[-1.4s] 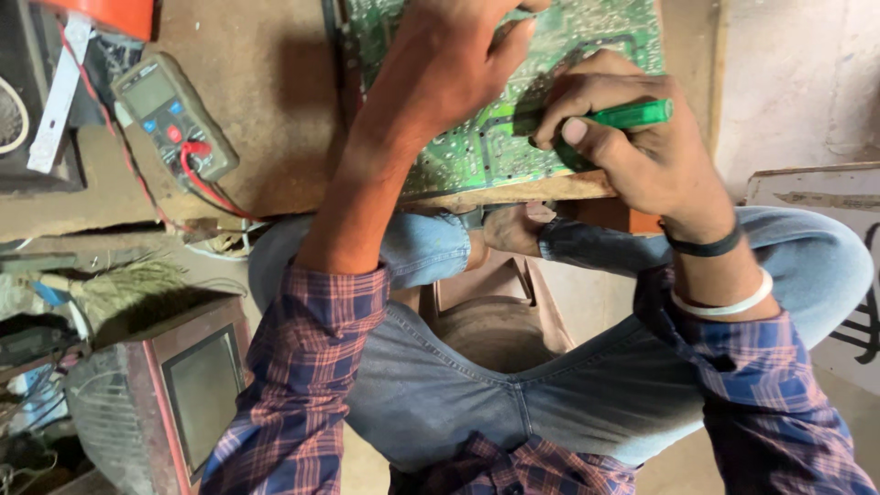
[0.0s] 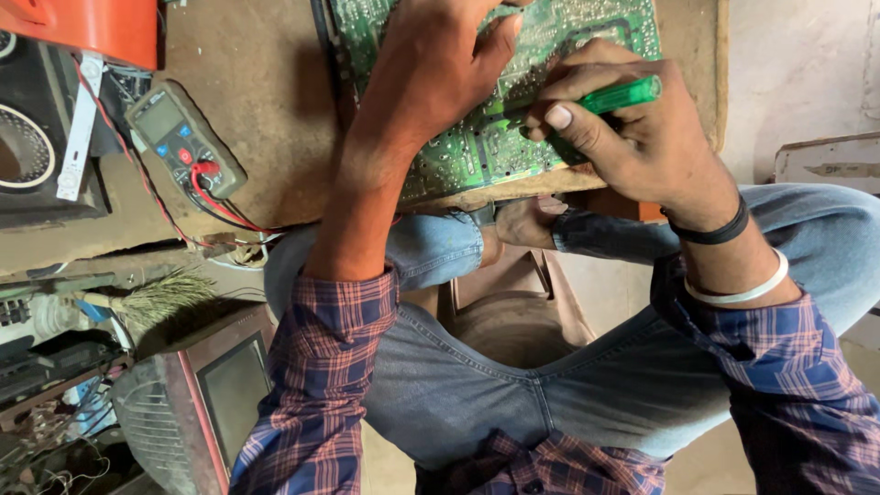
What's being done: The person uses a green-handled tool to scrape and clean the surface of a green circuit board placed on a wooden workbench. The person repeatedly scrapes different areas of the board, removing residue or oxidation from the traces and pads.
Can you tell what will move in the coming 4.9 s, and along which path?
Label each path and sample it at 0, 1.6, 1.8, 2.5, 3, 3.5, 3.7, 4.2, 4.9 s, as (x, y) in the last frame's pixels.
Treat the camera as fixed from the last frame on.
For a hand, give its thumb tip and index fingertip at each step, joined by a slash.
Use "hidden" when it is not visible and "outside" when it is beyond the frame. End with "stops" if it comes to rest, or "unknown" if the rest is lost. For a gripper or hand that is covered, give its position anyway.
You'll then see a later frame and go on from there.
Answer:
green-handled screwdriver: (583, 104) (602, 109) (610, 101) (607, 106) (608, 107) (611, 104) (608, 99) (602, 102) (610, 98)
right hand: (550, 113)/(546, 121) (570, 114)/(557, 127) (573, 102)/(569, 131) (572, 110)/(568, 133) (568, 107)/(564, 134) (572, 103)/(570, 128) stops

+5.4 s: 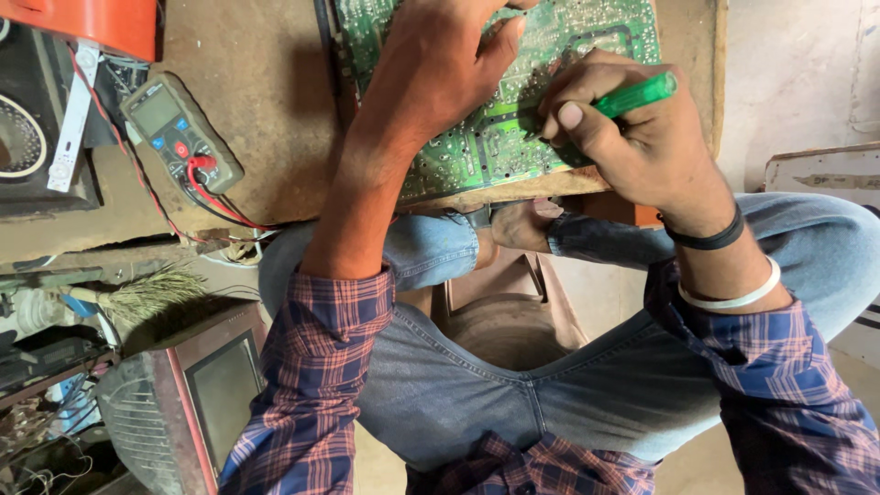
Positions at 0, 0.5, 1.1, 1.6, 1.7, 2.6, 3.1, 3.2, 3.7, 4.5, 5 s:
green-handled screwdriver: (602, 109) (601, 106) (600, 102) (602, 103) (601, 107) (603, 98) (599, 101) (598, 107) (598, 117) (601, 130) (604, 131)
right hand: (563, 109)/(562, 129) (563, 108)/(563, 129) (564, 103)/(559, 124) (566, 103)/(565, 127) (564, 107)/(564, 131) (569, 101)/(573, 126) (565, 111)/(568, 129) (565, 113)/(566, 131) (569, 123)/(560, 139) (603, 159)/(567, 151) (606, 160)/(569, 153)

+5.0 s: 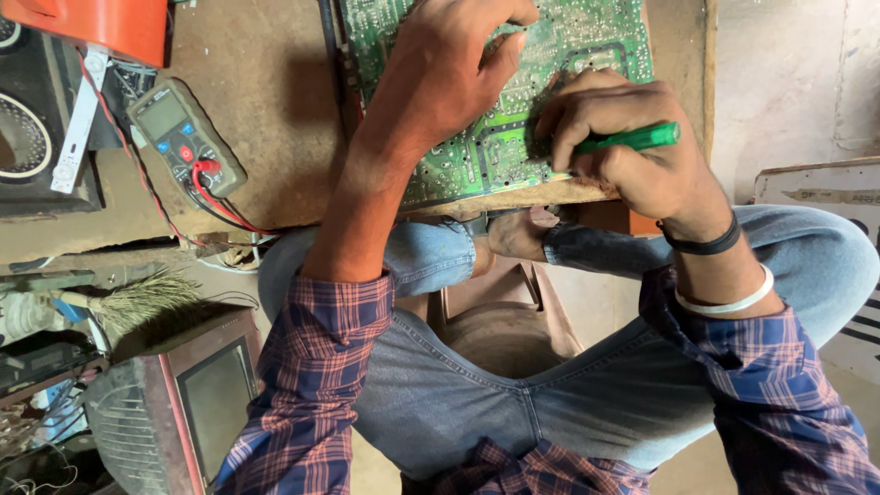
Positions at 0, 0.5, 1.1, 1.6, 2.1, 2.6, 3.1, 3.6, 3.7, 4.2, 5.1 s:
green-handled screwdriver: (602, 142) (600, 144) (603, 146) (587, 152) (584, 150) (590, 146) (590, 152) (582, 156) (589, 155) stops
right hand: (604, 170)/(568, 163) (598, 170)/(564, 161) (602, 170)/(566, 165) (592, 174)/(555, 168) (586, 174)/(554, 169) (594, 169)/(556, 163) (586, 174)/(556, 159) (579, 177)/(550, 168) (581, 178)/(552, 169) (577, 175)/(549, 165) (574, 175)/(546, 164)

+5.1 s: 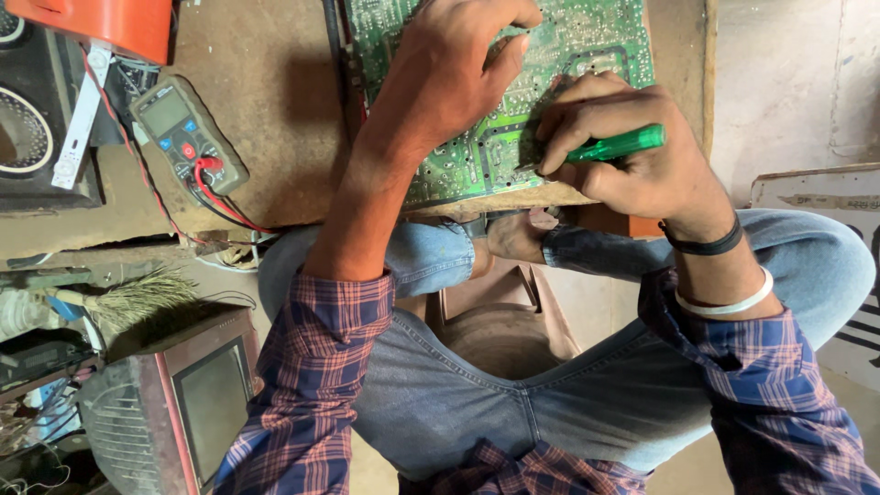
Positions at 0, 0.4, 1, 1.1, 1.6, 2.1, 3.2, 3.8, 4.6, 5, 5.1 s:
green-handled screwdriver: (590, 151) (590, 151) (585, 154) (583, 156) (582, 153) (583, 153) (579, 156) (575, 126) (564, 117) stops
right hand: (578, 176)/(550, 165) (574, 179)/(548, 171) (574, 178)/(549, 169) (572, 181)/(546, 171) (568, 179)/(544, 170) (568, 181)/(545, 173) (544, 177)/(541, 166) (533, 154)/(545, 142) (527, 145)/(549, 144) (523, 150)/(554, 163) (527, 152)/(549, 160)

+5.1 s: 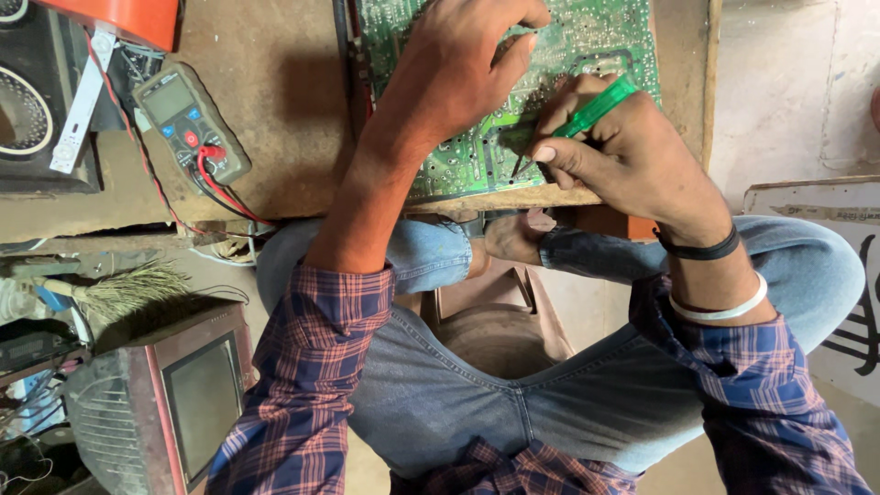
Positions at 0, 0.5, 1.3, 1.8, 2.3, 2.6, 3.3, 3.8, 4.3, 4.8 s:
green-handled screwdriver: (573, 127) (577, 128) (588, 128) (649, 88) (612, 127) (602, 119) (604, 117) (601, 118) (607, 117) (608, 112)
right hand: (535, 153)/(556, 162) (540, 153)/(543, 153) (544, 157)/(550, 157) (634, 82)/(613, 122) (587, 128)/(581, 152) (570, 115)/(578, 148) (571, 112)/(577, 150) (567, 117)/(577, 150) (570, 114)/(577, 147) (571, 107)/(577, 142)

